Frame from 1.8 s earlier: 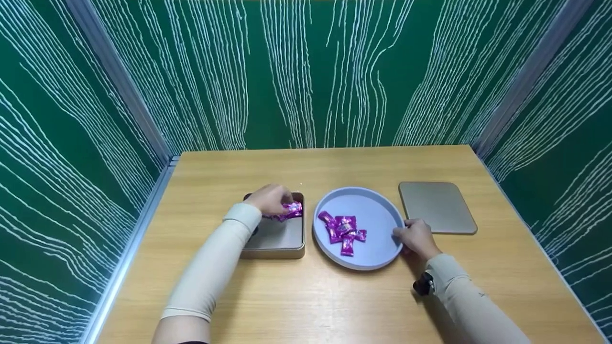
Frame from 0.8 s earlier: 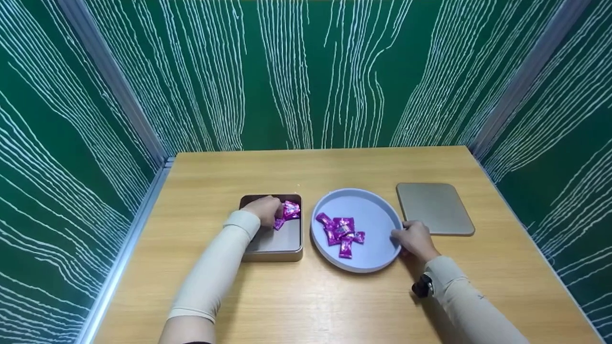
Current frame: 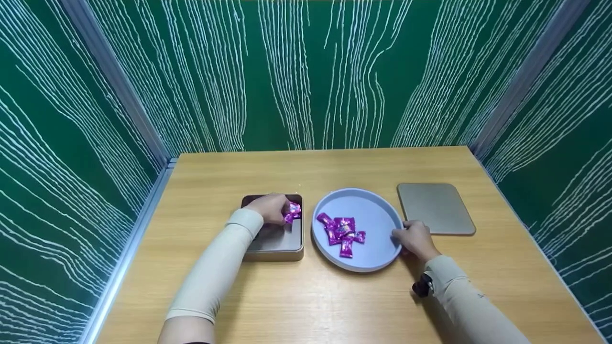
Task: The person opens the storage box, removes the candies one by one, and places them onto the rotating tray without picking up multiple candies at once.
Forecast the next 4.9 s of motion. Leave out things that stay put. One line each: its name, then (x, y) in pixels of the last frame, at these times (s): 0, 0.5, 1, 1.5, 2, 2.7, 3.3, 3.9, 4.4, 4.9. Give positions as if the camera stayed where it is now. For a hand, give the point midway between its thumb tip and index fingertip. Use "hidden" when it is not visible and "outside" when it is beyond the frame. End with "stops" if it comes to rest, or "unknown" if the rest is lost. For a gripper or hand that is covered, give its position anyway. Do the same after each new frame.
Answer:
purple wrapped candy: (288, 218) (299, 203) (329, 196) (349, 209) (356, 223) (358, 228) (368, 226) stops
left hand: (297, 220) (310, 204) (340, 198) (359, 210) (364, 224) (367, 227) (342, 209) (310, 210) (303, 213) (305, 218)

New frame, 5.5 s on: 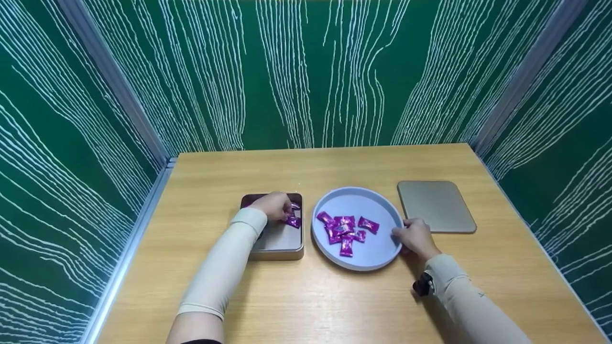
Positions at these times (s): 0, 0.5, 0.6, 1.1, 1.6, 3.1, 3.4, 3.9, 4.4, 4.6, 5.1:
purple wrapped candy: (289, 212) (289, 202) (290, 200) (314, 197) (336, 204) (346, 220) stops
left hand: (301, 216) (300, 203) (303, 200) (326, 199) (346, 205) (337, 203) (321, 204) (308, 213) (304, 219) stops

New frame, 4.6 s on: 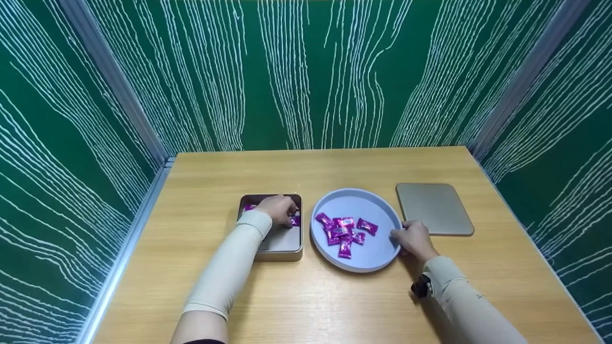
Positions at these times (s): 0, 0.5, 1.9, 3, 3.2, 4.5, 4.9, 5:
purple wrapped candy: (295, 221) (293, 222) (298, 194) (347, 215) (350, 220) stops
left hand: (305, 220) (301, 222) (310, 194) (358, 214) (362, 218) (343, 209) (323, 204) (315, 205)

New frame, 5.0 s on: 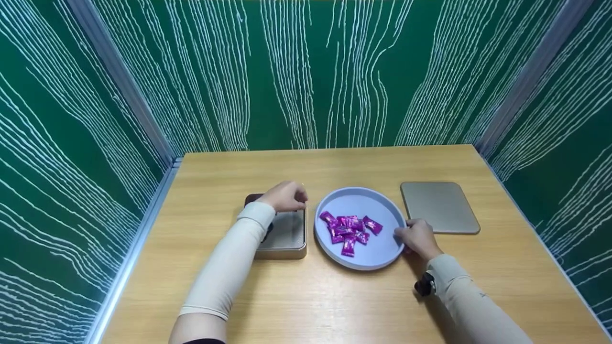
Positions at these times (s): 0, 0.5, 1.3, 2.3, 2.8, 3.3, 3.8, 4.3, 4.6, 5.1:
purple wrapped candy: (296, 206) (296, 206) (300, 212) (296, 207) (293, 205) (311, 200) (335, 204) (349, 217) (353, 224) (376, 256)
left hand: (318, 203) (309, 207) (311, 219) (308, 220) (307, 206) (326, 201) (346, 204) (361, 214) (361, 215) (345, 208)

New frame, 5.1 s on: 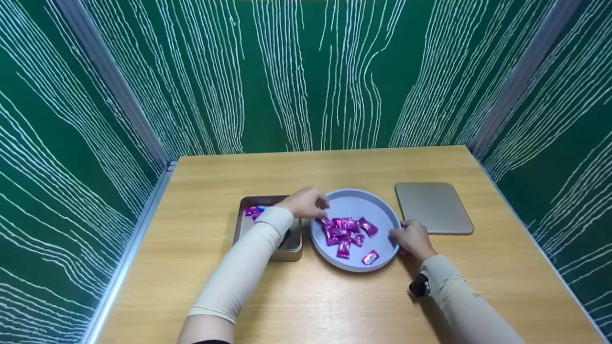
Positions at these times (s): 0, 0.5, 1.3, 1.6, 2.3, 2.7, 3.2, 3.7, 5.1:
purple wrapped candy: hidden hidden (282, 211) (288, 216) (287, 223) (285, 216) (292, 205) (317, 206) (341, 220)
left hand: (339, 210) (308, 211) (290, 214) (295, 222) (296, 224) (295, 217) (304, 208) (328, 208) (348, 215)

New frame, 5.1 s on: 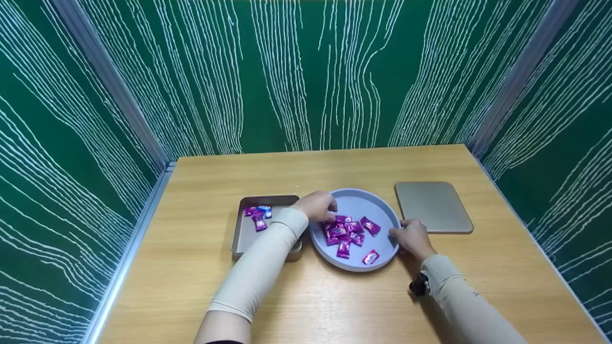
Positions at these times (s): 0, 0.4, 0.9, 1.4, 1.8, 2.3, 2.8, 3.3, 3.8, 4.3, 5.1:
purple wrapped candy: (259, 223) (259, 223) (259, 223) (259, 223) (260, 225) (267, 232) (267, 233) (271, 218) (295, 203) (319, 206) (338, 227)
left hand: (348, 215) (330, 206) (302, 209) (281, 218) (272, 224) (276, 227) (276, 232) (282, 218) (305, 205) (330, 209) (351, 223)

